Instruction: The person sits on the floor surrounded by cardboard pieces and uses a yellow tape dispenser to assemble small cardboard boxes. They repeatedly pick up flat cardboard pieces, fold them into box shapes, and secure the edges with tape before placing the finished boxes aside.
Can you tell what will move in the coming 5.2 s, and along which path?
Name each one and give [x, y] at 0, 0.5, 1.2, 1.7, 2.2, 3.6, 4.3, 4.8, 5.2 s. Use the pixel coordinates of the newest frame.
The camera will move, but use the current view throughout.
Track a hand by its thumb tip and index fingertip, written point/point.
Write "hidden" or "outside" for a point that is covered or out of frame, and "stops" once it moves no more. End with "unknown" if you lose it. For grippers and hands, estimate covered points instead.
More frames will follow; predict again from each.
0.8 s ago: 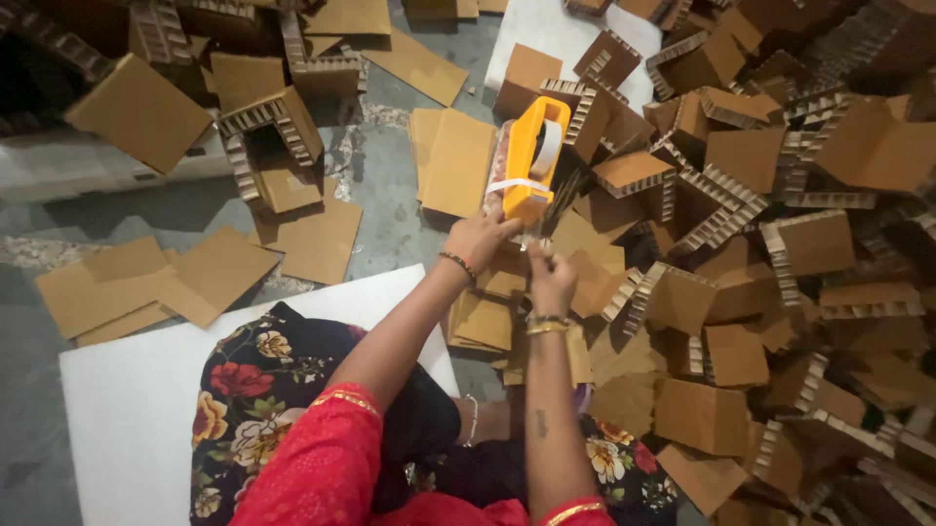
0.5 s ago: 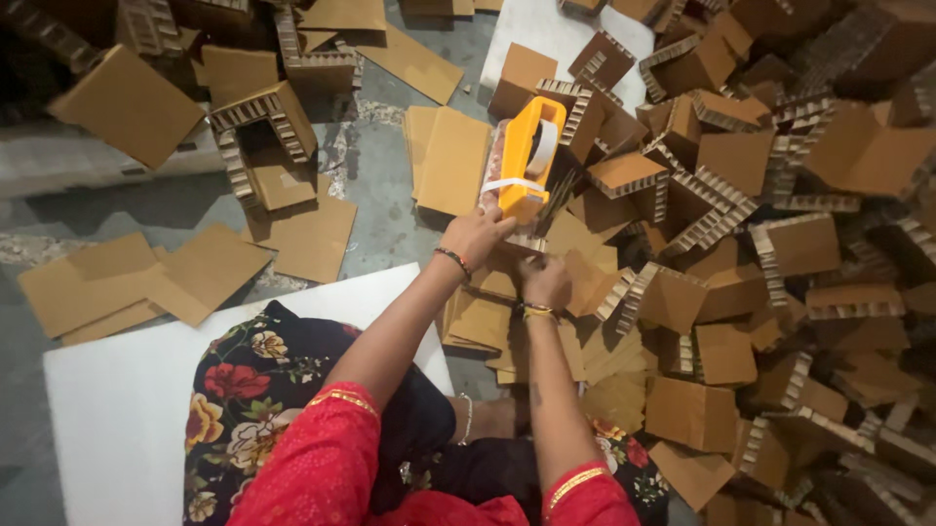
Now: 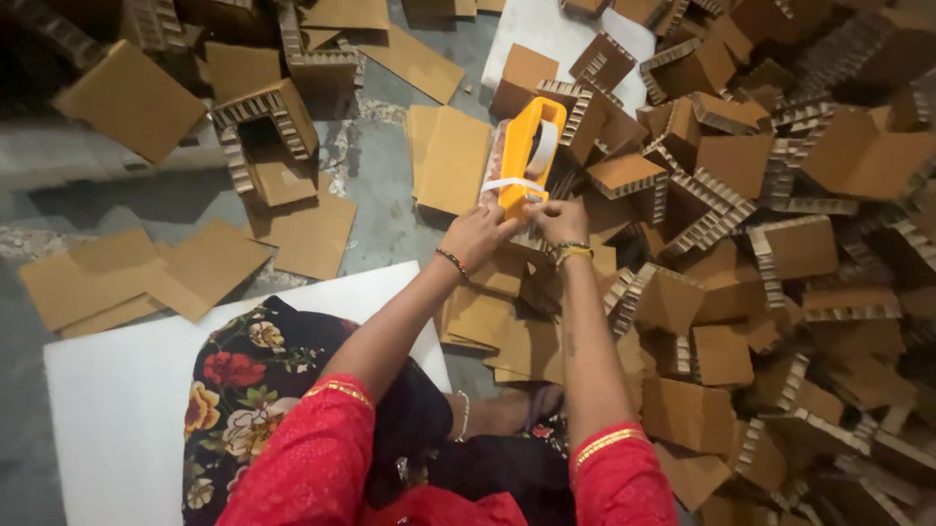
folded honeycomb cardboard box: [519, 250] [519, 274] [504, 267] [503, 258] [505, 259] [516, 267] [510, 251] stops
left hand: [501, 233]/[509, 227] [504, 286]/[517, 283] [475, 254]/[467, 212] [482, 236]/[494, 235] [487, 236]/[491, 234] [497, 255]/[525, 236] [489, 245]/[499, 224] [492, 247]/[500, 226] [497, 245]/[508, 227]
right hand: [529, 209]/[531, 209] [541, 267]/[535, 258] [517, 283]/[526, 258] [532, 187]/[537, 190] [507, 262]/[518, 271] [518, 278]/[531, 263] [530, 217]/[531, 222] [521, 266]/[547, 241] [516, 225]/[518, 232]

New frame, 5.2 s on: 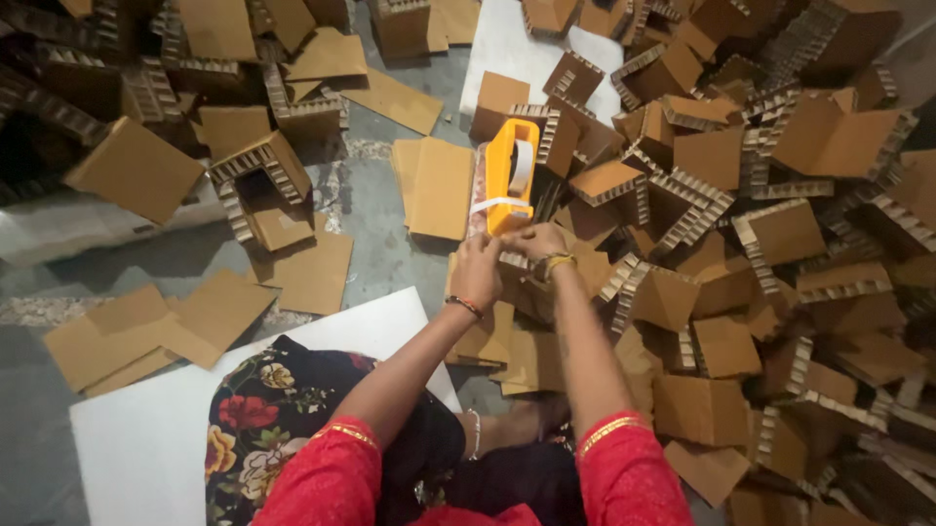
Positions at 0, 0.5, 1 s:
folded honeycomb cardboard box: [512, 267] [529, 284] [669, 271]
left hand: [493, 263]/[502, 243] [513, 275]/[518, 253] [416, 217]/[420, 220]
right hand: [512, 240]/[515, 246] [566, 299]/[569, 296] [624, 296]/[645, 279]

